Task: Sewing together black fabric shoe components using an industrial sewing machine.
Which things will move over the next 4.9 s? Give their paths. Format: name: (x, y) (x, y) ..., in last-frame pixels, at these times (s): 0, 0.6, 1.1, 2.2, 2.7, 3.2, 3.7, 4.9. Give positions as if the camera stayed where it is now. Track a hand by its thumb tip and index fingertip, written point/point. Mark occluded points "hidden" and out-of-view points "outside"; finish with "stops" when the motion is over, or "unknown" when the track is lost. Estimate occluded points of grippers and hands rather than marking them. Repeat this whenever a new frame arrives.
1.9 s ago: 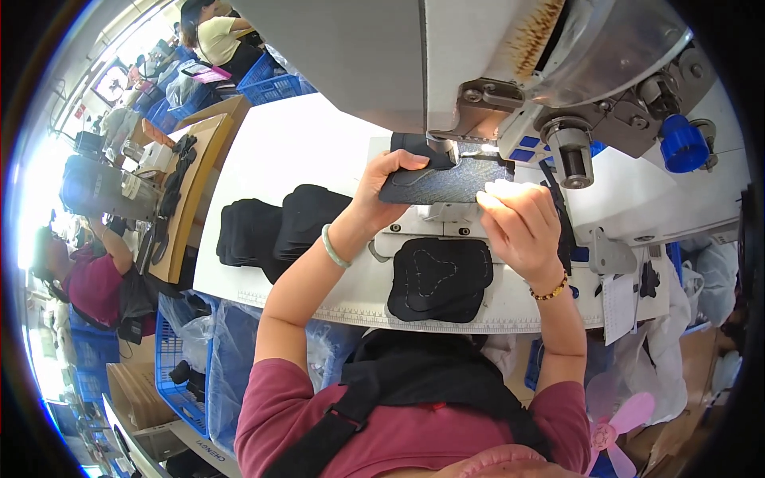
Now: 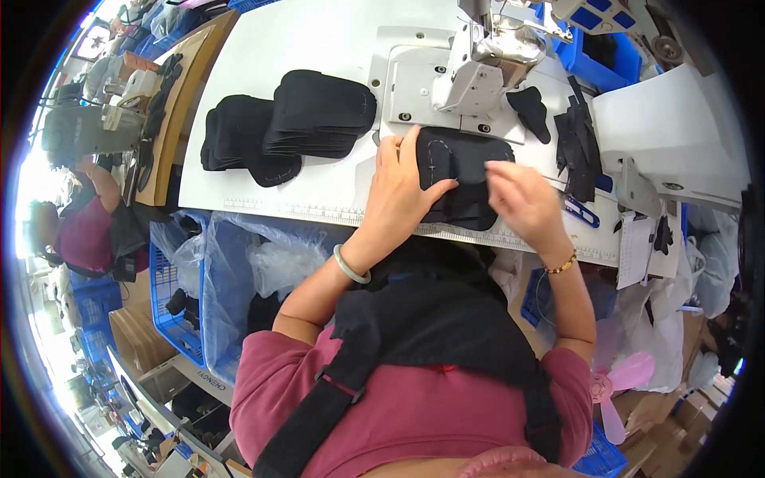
black textured fabric shoe panel: (464, 165) (478, 152) (472, 145) (507, 80) (485, 37) (464, 41) (479, 39) (484, 39)
small black three-lobed patch: (476, 163) (470, 154) (467, 146) (454, 87) (440, 40) (433, 42) (443, 49) (448, 56)
left hand: (448, 181)/(419, 128) (470, 153)/(473, 149) (467, 151)/(464, 150) (441, 79)/(452, 74) (438, 20)/(446, 23) (452, 25)/(459, 30) (452, 29)/(458, 32) (414, 62)/(412, 52)
right hand: (498, 183)/(499, 172) (485, 182)/(482, 163) (480, 178)/(479, 160) (519, 142)/(497, 105) (505, 93)/(483, 44) (507, 92)/(479, 48) (521, 90)/(514, 72) (492, 81)/(492, 103)

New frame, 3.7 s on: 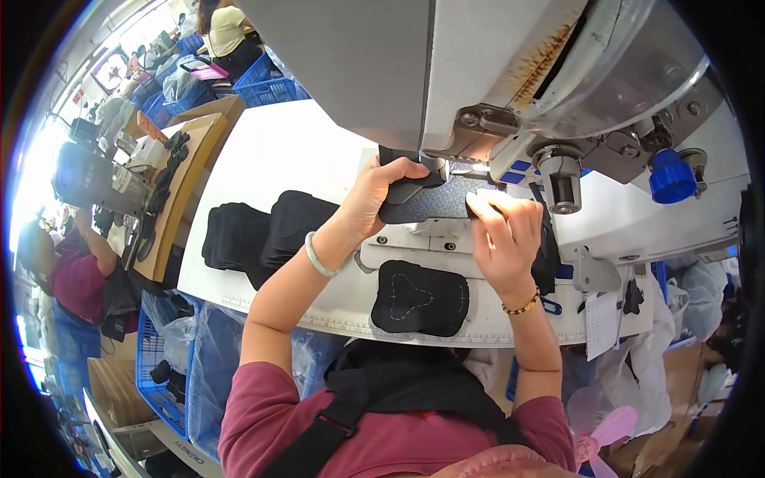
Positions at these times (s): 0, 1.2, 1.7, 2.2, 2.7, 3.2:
black textured fabric shoe panel: (435, 191) (431, 195) (447, 196) (450, 200) (444, 195) (441, 186)
small black three-lobed patch: (412, 184) (416, 194) (441, 198) (446, 201) (437, 196) (435, 181)
left hand: (420, 165)/(425, 164) (387, 200)/(387, 191) (428, 217)/(448, 205) (427, 218)/(447, 207) (416, 195)/(438, 186) (415, 181)/(427, 176)
right hand: (478, 213)/(469, 202) (451, 213)/(452, 230) (486, 223)/(490, 209) (482, 228)/(478, 217) (465, 225)/(459, 209) (456, 212)/(455, 199)

